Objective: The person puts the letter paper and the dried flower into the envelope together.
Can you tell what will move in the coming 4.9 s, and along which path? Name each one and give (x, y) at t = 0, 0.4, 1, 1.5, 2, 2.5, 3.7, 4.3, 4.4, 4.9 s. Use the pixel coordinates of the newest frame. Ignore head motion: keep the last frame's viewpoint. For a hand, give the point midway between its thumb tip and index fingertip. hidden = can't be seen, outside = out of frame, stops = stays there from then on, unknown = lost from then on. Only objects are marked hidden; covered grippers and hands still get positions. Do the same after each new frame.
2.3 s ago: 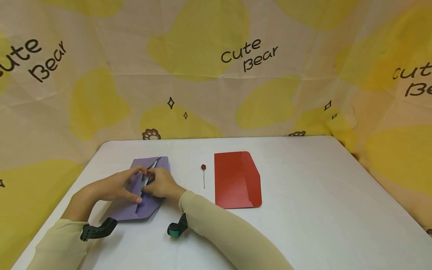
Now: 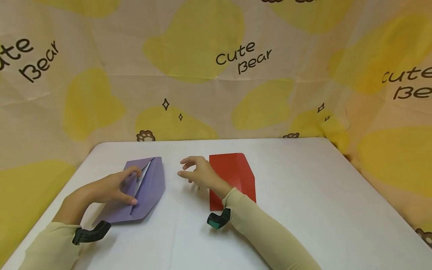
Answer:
right hand: (176, 169) (187, 164) (194, 169) (196, 176) stops

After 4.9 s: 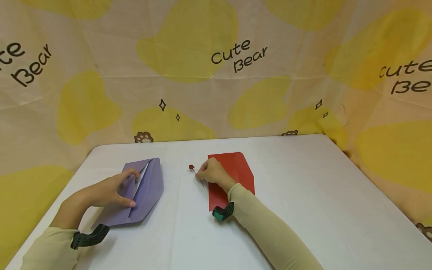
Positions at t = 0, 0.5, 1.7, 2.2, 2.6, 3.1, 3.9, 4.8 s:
small red dried flower: (195, 173) (194, 170) (186, 168) (182, 169) (173, 177) (165, 175) (156, 174) (149, 177)
right hand: (194, 178) (193, 176) (184, 173) (180, 175) (171, 183) (163, 182) (152, 180) (144, 184)

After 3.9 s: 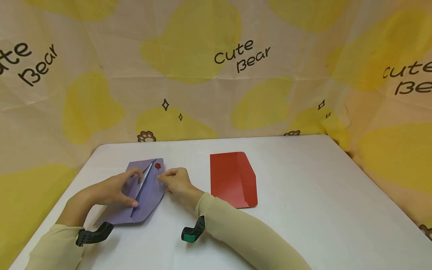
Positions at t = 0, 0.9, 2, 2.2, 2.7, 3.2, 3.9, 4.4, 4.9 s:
small red dried flower: (159, 173) (152, 176) (146, 176) stops
right hand: (155, 179) (147, 183) (143, 183) (141, 184) (140, 184) (139, 185) (148, 183) (149, 180) (155, 179)

